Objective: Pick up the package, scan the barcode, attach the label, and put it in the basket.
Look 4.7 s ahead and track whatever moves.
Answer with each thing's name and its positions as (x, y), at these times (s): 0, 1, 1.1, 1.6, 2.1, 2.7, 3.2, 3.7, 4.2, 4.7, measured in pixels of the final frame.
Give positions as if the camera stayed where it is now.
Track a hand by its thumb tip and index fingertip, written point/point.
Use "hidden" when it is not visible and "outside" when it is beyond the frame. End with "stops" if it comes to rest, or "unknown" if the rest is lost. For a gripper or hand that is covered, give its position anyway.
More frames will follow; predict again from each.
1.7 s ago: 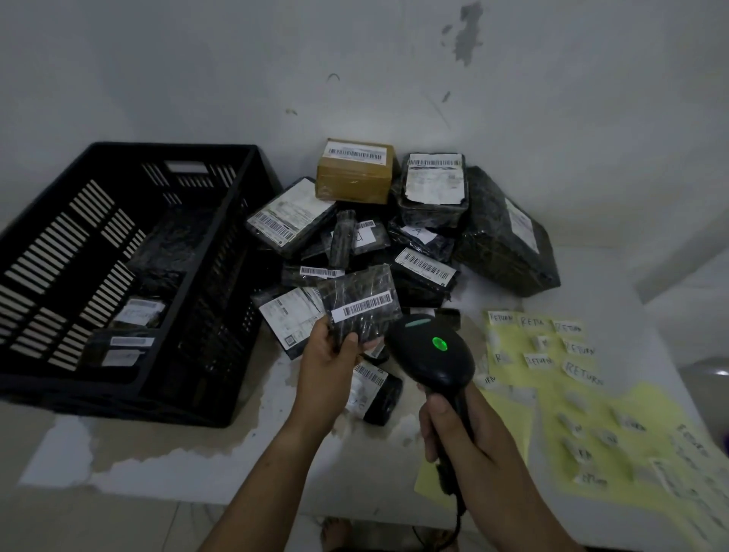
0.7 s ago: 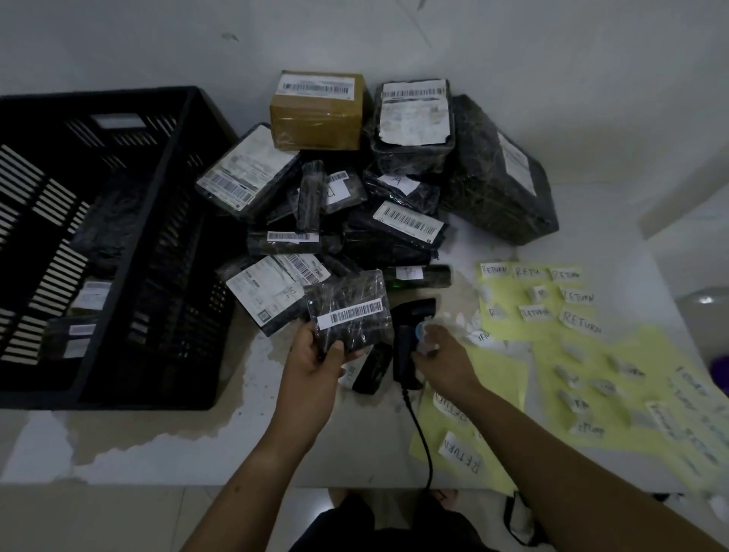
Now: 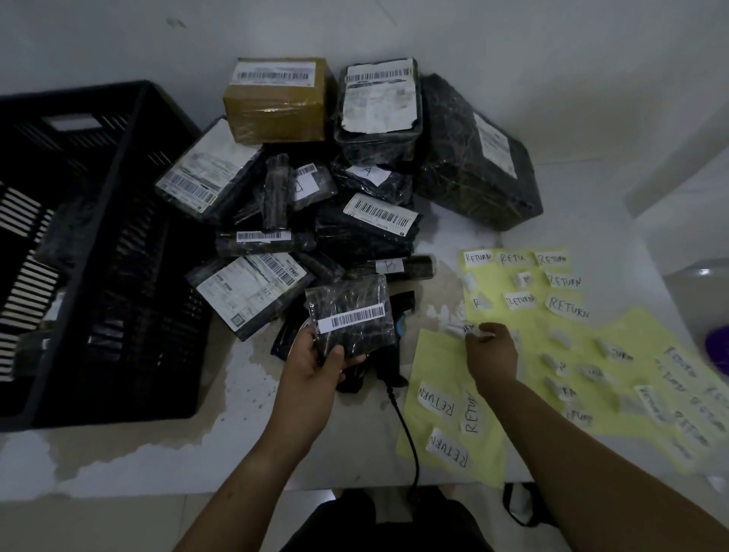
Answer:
small flat black package with barcode strip: (351, 318) (316, 274) (311, 265) (285, 253) (289, 249) (286, 248) (293, 250) (303, 247) (312, 250) (290, 243)
white handwritten RETURN label: (468, 329) (384, 295) (350, 292) (282, 287) (290, 280) (295, 285) (289, 285) (300, 287) (306, 288) (284, 281)
left hand: (334, 348)/(339, 325) (302, 316)/(312, 299) (296, 308)/(307, 291) (246, 266)/(285, 270) (252, 259)/(289, 260) (273, 272)/(292, 260) (301, 276)/(293, 259) (291, 288)/(299, 264) (307, 278)/(304, 255) (277, 263)/(278, 261)
right hand: (473, 332)/(481, 325) (406, 292)/(419, 306) (376, 287)/(395, 300) (314, 282)/(336, 293) (325, 279)/(340, 289) (325, 283)/(337, 292) (317, 287)/(333, 294) (331, 281)/(344, 289) (325, 265)/(326, 239) (306, 253)/(301, 244)

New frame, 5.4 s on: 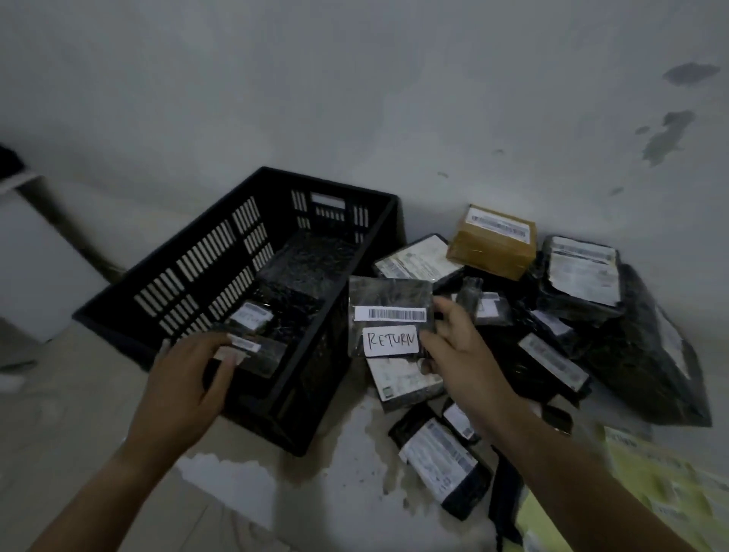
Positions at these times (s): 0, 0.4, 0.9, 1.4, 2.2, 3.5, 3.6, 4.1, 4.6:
black handheld barcode scanner: (506, 495) (506, 495) (506, 495) (506, 495) (506, 495) (512, 469) (517, 470) (570, 476) (524, 482)
small flat black package with barcode strip: (391, 315) (281, 300) (297, 347) (308, 343) hidden hidden hidden hidden hidden
oblong black package with large shipping label and yellow tag: (440, 460) (440, 460) (440, 460) (440, 460) (440, 460) (442, 466) (446, 468) (453, 417) (459, 401)
white handwritten RETURN label: (391, 340) (279, 318) (304, 357) hidden hidden hidden hidden hidden hidden
left hand: (232, 352)/(236, 348) (222, 354)/(219, 374) (222, 360)/(229, 353) (223, 361)/(230, 349) (340, 371)/(346, 352) (424, 451)/(406, 436) (425, 446)/(414, 436) (421, 428)/(422, 407) (428, 412)/(426, 390)
right hand: (420, 322)/(419, 299) (291, 306)/(282, 298) (302, 328)/(305, 324) (306, 321)/(307, 323) (455, 402)/(442, 375) (494, 481)/(515, 467) (497, 481)/(520, 468) (552, 481)/(542, 489) (516, 489)/(494, 489)

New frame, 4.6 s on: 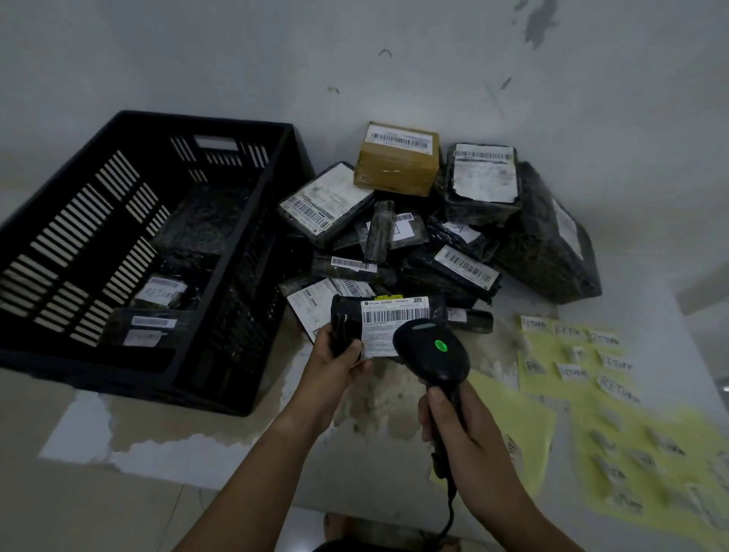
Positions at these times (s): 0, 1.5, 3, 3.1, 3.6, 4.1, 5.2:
black handheld barcode scanner: (439, 381) (443, 380) (446, 391) (445, 387) (444, 379) (457, 391) (470, 406)
oblong black package with large shipping label and yellow tag: (387, 326) (386, 317) (381, 308) (383, 308) (384, 304) (379, 299) (372, 289)
left hand: (357, 343)/(353, 323) (356, 332)/(349, 314) (350, 328)/(344, 309) (352, 330)/(346, 311) (353, 324)/(347, 304) (347, 317)/(339, 299) (343, 308)/(335, 291)
right hand: (429, 390)/(414, 395) (439, 393)/(419, 389) (444, 401)/(419, 408) (440, 395)/(418, 401) (438, 390)/(415, 395) (462, 407)/(428, 388) (485, 423)/(444, 440)

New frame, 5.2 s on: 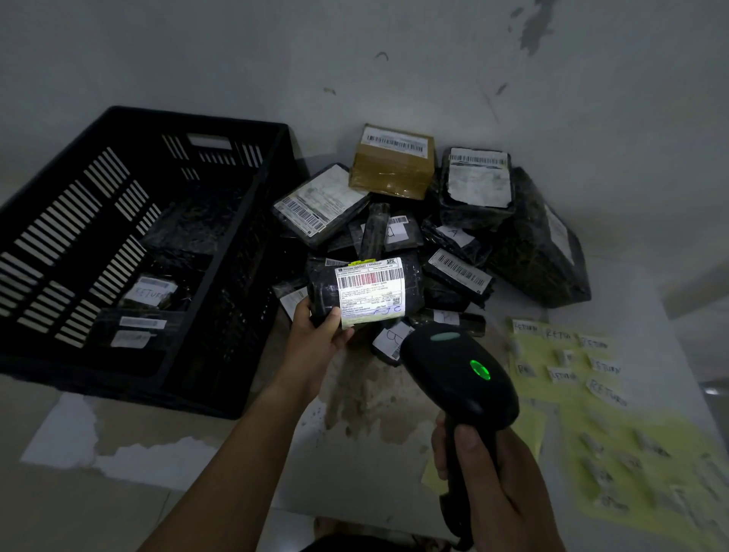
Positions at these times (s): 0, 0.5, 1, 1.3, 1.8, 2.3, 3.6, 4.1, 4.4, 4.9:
black handheld barcode scanner: (465, 412) (445, 393) (435, 371) (431, 373) (419, 369) (423, 384) (422, 419) (423, 412) (422, 402) (431, 400)
oblong black package with large shipping label and yellow tag: (366, 291) (383, 302) (372, 294) (357, 289) (361, 291) (354, 288) (343, 284) (342, 281) (344, 277) (342, 273)
left hand: (336, 310)/(329, 293) (354, 332)/(351, 306) (355, 324)/(360, 298) (314, 275)/(345, 284) (276, 271)/(335, 274) (272, 263)/(319, 266) (264, 268)/(316, 270) (261, 257)/(305, 266) (263, 252)/(300, 258) (264, 247)/(289, 251)
right hand: (480, 430)/(438, 445) (416, 396)/(412, 388) (413, 370)/(406, 378) (410, 372)/(416, 396) (396, 373)/(406, 396) (393, 384)/(407, 408) (396, 434)/(393, 428) (390, 423)/(397, 418) (389, 406)/(399, 406) (403, 426)/(405, 416)

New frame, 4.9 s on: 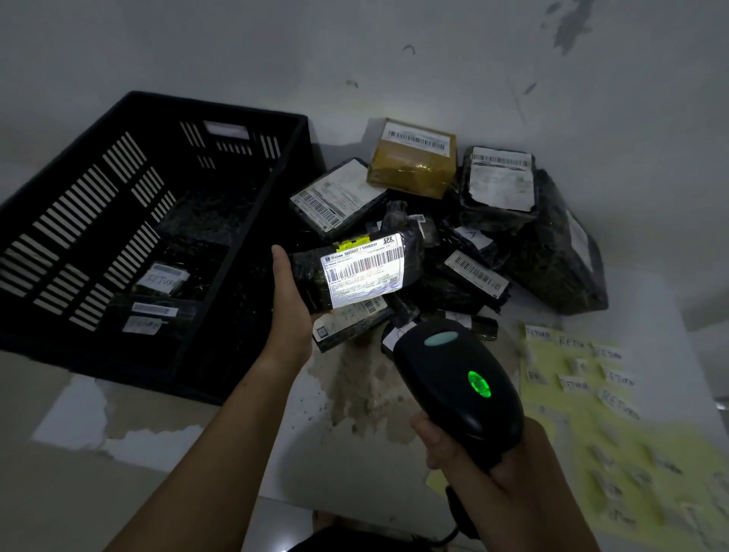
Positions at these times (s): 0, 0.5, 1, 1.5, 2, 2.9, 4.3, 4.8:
black handheld barcode scanner: (467, 419) (468, 420) (422, 375) (361, 371) (370, 402) (377, 410) stops
oblong black package with large shipping label and yellow tag: (358, 271) (360, 275) (340, 274) (345, 302) (380, 344) (442, 374) (436, 328) (446, 335)
white handwritten RETURN label: hidden hidden hidden (476, 445) (476, 445) (473, 443) (460, 350) (463, 352)
left hand: (282, 241)/(304, 246) (278, 247)/(325, 252) (260, 257)/(317, 261) (283, 293)/(322, 295) (341, 344)/(360, 339) (404, 371)/(409, 369) (411, 325)/(400, 312) (435, 351)/(415, 328)
right hand: (428, 439)/(422, 424) (423, 440)/(419, 416) (401, 397)/(408, 372) (349, 410)/(372, 359) (378, 422)/(395, 378) (481, 439)/(460, 414) (488, 351)/(498, 362) (482, 357)/(501, 364)

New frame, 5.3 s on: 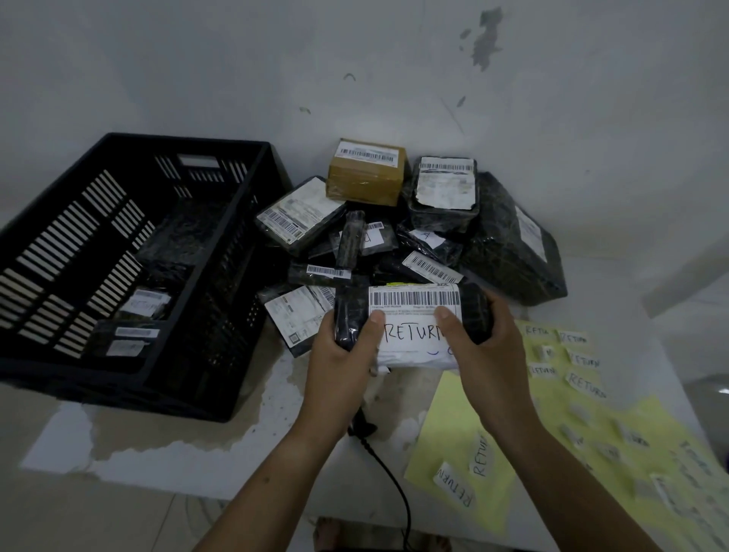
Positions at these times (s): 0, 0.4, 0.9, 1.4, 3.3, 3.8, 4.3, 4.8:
oblong black package with large shipping label and yellow tag: (412, 323) (411, 320) (407, 312) (344, 299) (213, 355) (213, 355) hidden hidden
white handwritten RETURN label: (412, 332) (410, 333) (406, 320) (347, 304) (215, 356) (215, 356) hidden hidden
left hand: (380, 313)/(374, 314) (402, 323)/(349, 284) (369, 303)/(345, 268) (179, 307)/(188, 287) outside outside (159, 300)/(156, 267) (244, 316)/(235, 278)
right hand: (440, 308)/(459, 291) (416, 321)/(465, 289) (439, 301)/(451, 294) (384, 290)/(392, 270) (212, 324)/(214, 318) (141, 313)/(138, 303) (260, 335)/(247, 298) (390, 429)/(389, 393)

